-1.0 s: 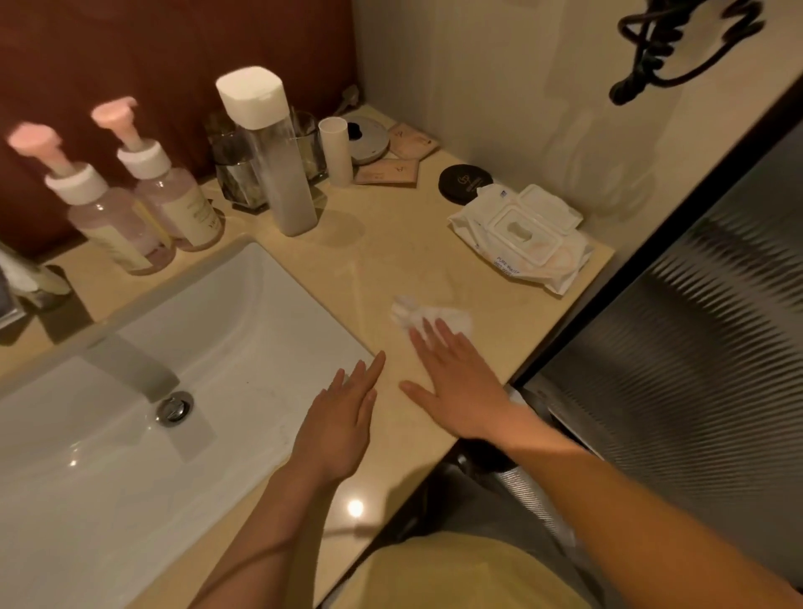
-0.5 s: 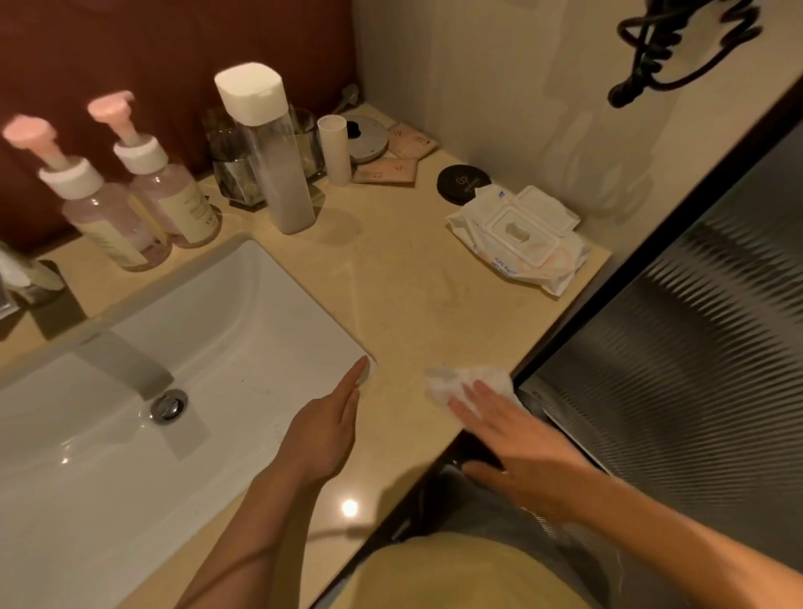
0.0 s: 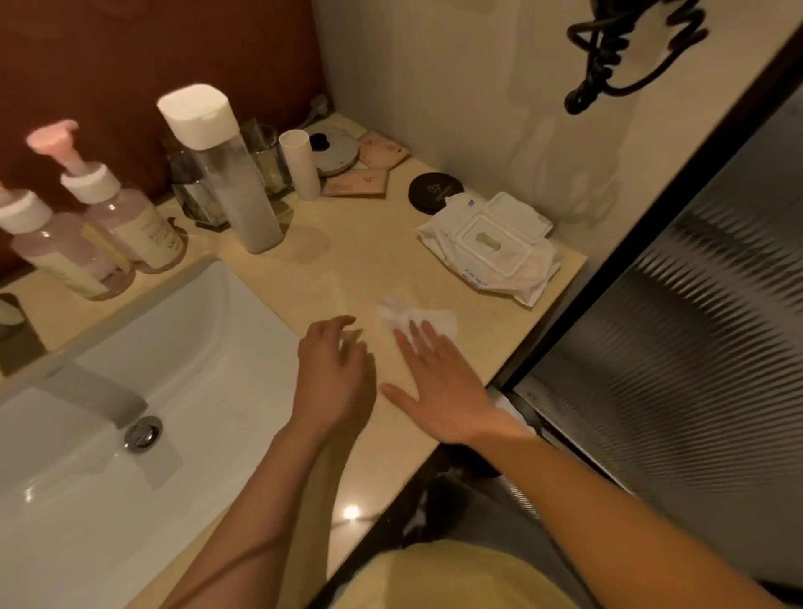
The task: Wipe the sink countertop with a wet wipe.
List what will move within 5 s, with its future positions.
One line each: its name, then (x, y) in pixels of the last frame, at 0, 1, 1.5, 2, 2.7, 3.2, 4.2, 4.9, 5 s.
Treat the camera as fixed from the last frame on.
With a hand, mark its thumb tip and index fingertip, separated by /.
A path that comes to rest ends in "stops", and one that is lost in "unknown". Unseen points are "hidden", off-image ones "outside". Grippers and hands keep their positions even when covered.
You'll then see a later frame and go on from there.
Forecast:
white wet wipe: (419, 324) (497, 290) (533, 275) (471, 235) (484, 342) (407, 283) (433, 344) (450, 377) (436, 353)
pack of wet wipes: (492, 247) (497, 245) (448, 214) (388, 198) (502, 249) stops
left hand: (358, 339)/(354, 318) (486, 276)/(512, 221) (461, 254)/(479, 176) (398, 242)/(410, 158) (491, 273)/(516, 221) (369, 275)/(352, 233) (316, 392)/(326, 383) (306, 415)/(320, 404) (308, 414)/(323, 406)

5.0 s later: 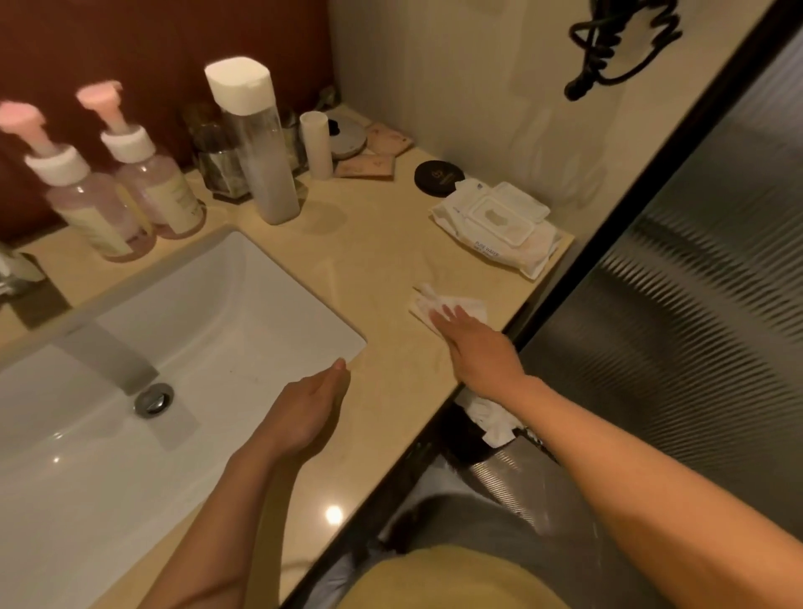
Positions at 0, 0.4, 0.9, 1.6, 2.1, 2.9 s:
white wet wipe: (448, 313) (381, 372) (392, 256) (427, 306) (467, 329) (562, 314)
left hand: (339, 358)/(345, 360) (336, 356)/(351, 368) (340, 313)/(329, 312) (409, 240)/(399, 234) (474, 293)/(474, 287) (552, 307)/(547, 302)
right hand: (457, 340)/(432, 299) (387, 425)/(372, 380) (395, 292)/(377, 262) (426, 328)/(418, 339) (461, 322)/(450, 326) (577, 293)/(558, 298)

